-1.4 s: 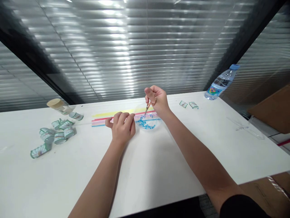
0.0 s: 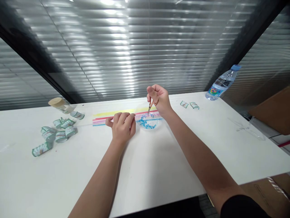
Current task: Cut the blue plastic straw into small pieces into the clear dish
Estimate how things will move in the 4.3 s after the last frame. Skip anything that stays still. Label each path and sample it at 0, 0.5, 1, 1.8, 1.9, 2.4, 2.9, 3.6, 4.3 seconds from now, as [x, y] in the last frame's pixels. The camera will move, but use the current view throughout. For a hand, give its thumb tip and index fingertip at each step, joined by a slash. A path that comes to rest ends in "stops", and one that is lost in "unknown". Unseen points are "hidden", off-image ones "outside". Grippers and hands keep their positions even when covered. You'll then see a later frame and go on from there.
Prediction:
right hand: [147, 86]/[152, 96] [146, 87]/[153, 97] [148, 84]/[156, 96] [151, 82]/[155, 91] [150, 83]/[154, 92] [145, 86]/[153, 95] stops

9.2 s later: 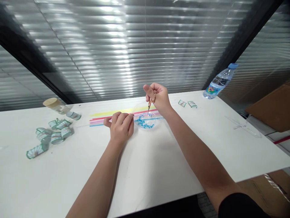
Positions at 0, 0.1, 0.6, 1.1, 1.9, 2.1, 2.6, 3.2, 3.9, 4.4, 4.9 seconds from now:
right hand: [143, 84]/[153, 95] [144, 83]/[153, 94] [141, 85]/[149, 95] [140, 86]/[149, 96] [140, 87]/[150, 97] [140, 86]/[150, 98] [141, 85]/[152, 95] [140, 86]/[149, 94] [138, 87]/[149, 95] stops

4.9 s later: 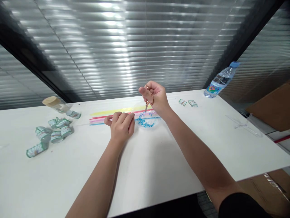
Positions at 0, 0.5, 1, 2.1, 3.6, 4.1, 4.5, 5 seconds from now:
right hand: [138, 87]/[149, 94] [135, 89]/[147, 95] [134, 89]/[147, 95] [135, 89]/[147, 95] [140, 83]/[151, 92] [140, 83]/[151, 93] [142, 80]/[153, 92] [141, 82]/[151, 91]

